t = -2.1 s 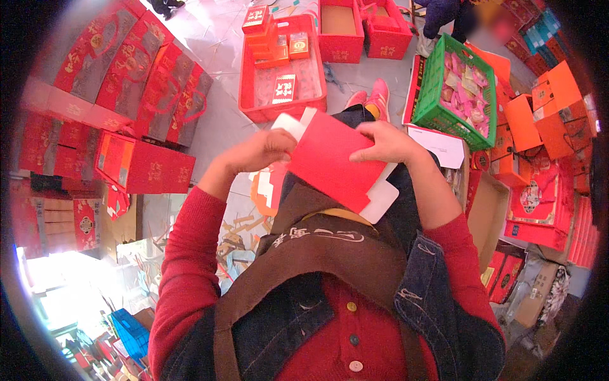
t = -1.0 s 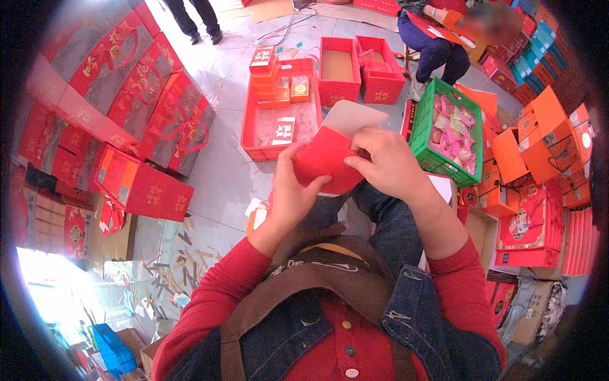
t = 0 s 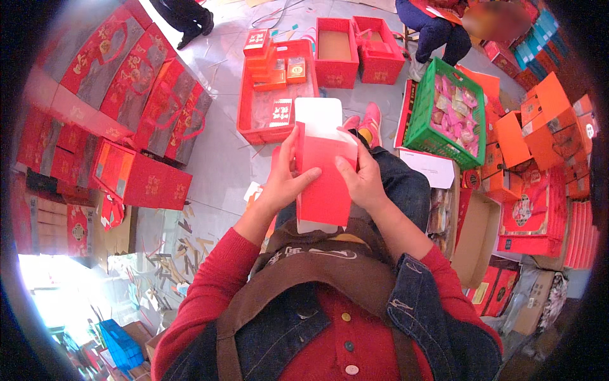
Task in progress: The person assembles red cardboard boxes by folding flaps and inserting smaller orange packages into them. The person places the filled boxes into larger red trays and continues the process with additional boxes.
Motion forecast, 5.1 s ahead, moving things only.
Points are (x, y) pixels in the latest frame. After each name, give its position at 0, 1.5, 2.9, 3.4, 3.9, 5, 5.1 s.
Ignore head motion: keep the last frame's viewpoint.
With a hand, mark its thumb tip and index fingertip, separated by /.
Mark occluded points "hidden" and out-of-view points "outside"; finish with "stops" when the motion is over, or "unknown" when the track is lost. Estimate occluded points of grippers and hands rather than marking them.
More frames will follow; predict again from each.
red cardboard box: (324, 179) (330, 189) (329, 189) (328, 191) stops
left hand: (321, 173)/(297, 130) (337, 168)/(322, 127) (330, 163)/(323, 140) (333, 167)/(326, 135) (333, 167)/(326, 136) stops
right hand: (338, 159)/(341, 132) (341, 158)/(336, 138) (363, 154)/(359, 140) (345, 156)/(344, 141) (338, 156)/(337, 147) (335, 156)/(336, 149) (335, 159)/(336, 152)

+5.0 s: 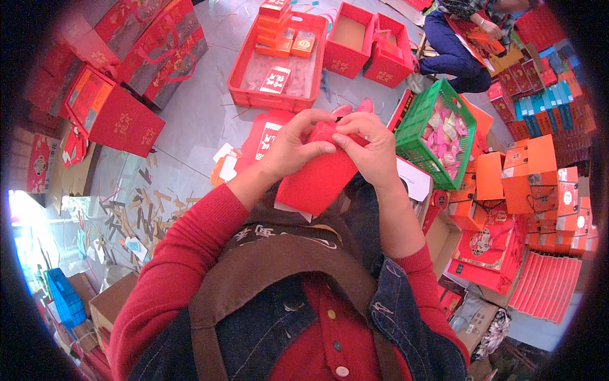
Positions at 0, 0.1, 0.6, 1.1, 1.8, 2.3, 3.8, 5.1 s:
red cardboard box: (317, 174) (317, 175) (318, 176) (321, 166) (317, 171) (315, 163) (329, 184) (333, 190)
left hand: (332, 148)/(331, 121) (334, 147)/(332, 120) (334, 145)/(329, 112) (330, 129)/(326, 112) (324, 134)/(324, 119) (347, 121)/(352, 115) (334, 208)/(330, 136) (337, 215)/(335, 153)
right hand: (338, 139)/(342, 132) (338, 142)/(341, 135) (338, 133)/(340, 126) (364, 132)/(367, 120) (357, 145)/(358, 140) (363, 150)/(364, 131) (357, 188)/(360, 170) (350, 176)/(353, 160)

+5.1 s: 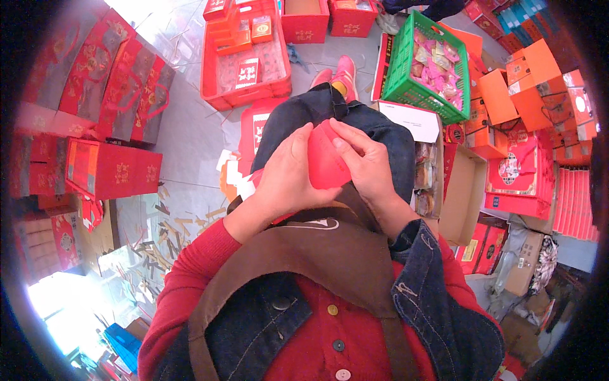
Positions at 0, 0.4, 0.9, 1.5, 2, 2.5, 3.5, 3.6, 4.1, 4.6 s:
red cardboard box: (322, 162) (321, 163) (319, 165) (318, 166) (320, 168) (305, 149) (357, 160) (355, 166) (280, 105) (288, 157)
left hand: (334, 186)/(309, 124) (332, 183)/(311, 122) (332, 183)/(313, 125) (335, 185)/(318, 124) (336, 184)/(321, 128) (317, 118)/(314, 92) (356, 155)/(350, 113) (360, 154)/(355, 118) (275, 46)/(279, 53) (263, 110)/(270, 112)
right hand: (335, 141)/(333, 123) (339, 143)/(334, 127) (336, 149)/(331, 129) (342, 152)/(338, 130) (331, 160)/(329, 136) (338, 142)/(348, 114) (374, 160)/(381, 129) (365, 159)/(372, 131) (406, 192)/(406, 192) (398, 199)/(399, 200)

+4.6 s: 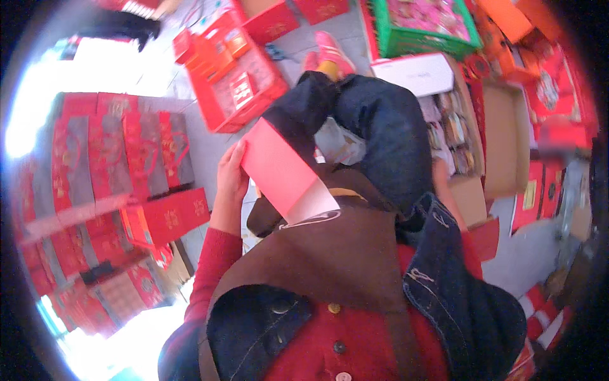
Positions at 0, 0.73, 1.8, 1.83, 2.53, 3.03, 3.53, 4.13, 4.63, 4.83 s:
red cardboard box: (284, 171) (266, 149) (278, 152) (277, 153) (238, 129) (294, 130) (264, 199) (267, 206) (266, 209) (261, 216)
plastic-wrapped food packet: hidden (288, 179) (308, 187) (306, 184) hidden hidden hidden hidden hidden hidden
left hand: (240, 143)/(249, 139) (224, 152)/(234, 143) (235, 160)/(243, 150) (236, 161)/(244, 152) (216, 163)/(222, 146) (248, 177)/(263, 149) (239, 191)/(223, 173) (238, 188)/(239, 170) (238, 184)/(236, 173) (241, 191)/(218, 178)
right hand: (424, 155)/(426, 155) (317, 179)/(297, 172) (320, 161)/(293, 169) (317, 159)/(291, 165) (310, 144)/(312, 103) (315, 123)/(304, 89) (283, 198)/(270, 158) (266, 175)/(255, 153) (251, 165)/(246, 145) (244, 177)/(236, 170)

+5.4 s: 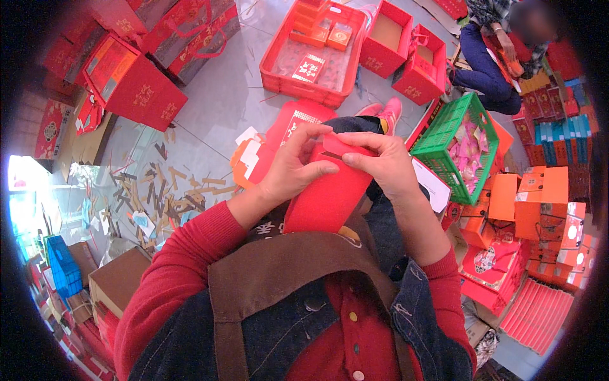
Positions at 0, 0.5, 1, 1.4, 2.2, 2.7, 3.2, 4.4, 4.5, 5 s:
red cardboard box: (328, 190) (328, 191) (327, 194) (330, 192) (323, 191) (347, 128) (321, 54) (331, 77) stops
left hand: (335, 170)/(328, 130) (334, 168)/(329, 138) (336, 175)/(331, 133) (328, 169)/(326, 149) (316, 153)/(314, 149) (300, 125)/(309, 123) (309, 71)/(307, 68) (362, 134)/(370, 125) (364, 153)/(377, 141) (362, 136)/(368, 125)
right hand: (345, 160)/(341, 139) (339, 158)/(335, 147) (343, 160)/(340, 151) (375, 160)/(372, 151) (349, 176)/(356, 155) (336, 161)/(342, 135) (387, 147)/(392, 137) (411, 215)/(419, 215) (385, 226)/(396, 226) (383, 224)/(382, 224)

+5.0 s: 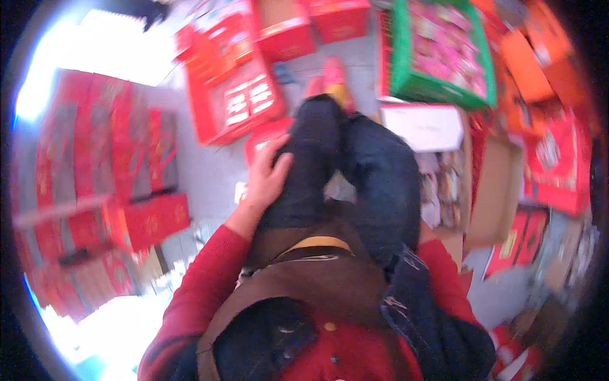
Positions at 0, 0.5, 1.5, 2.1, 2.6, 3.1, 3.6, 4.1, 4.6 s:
red cardboard box: (266, 138) (267, 164) (257, 162) (239, 175) (263, 195) (269, 215) (274, 220) (288, 226) (278, 218)
left hand: (286, 159)/(286, 141) (287, 181)/(266, 173) (255, 183)/(253, 175) (228, 215)/(229, 196) (249, 220)/(219, 197) (277, 227)/(246, 188) (252, 214)/(222, 174) (249, 199)/(254, 183) (254, 178)/(264, 172)
right hand: (412, 185)/(413, 184) (451, 198)/(452, 200) (454, 190)/(454, 190) (248, 199)/(231, 181) (286, 207)/(290, 198) (265, 202)/(269, 188) (284, 210)/(288, 161) (299, 196)/(293, 178) (283, 182)/(285, 172)

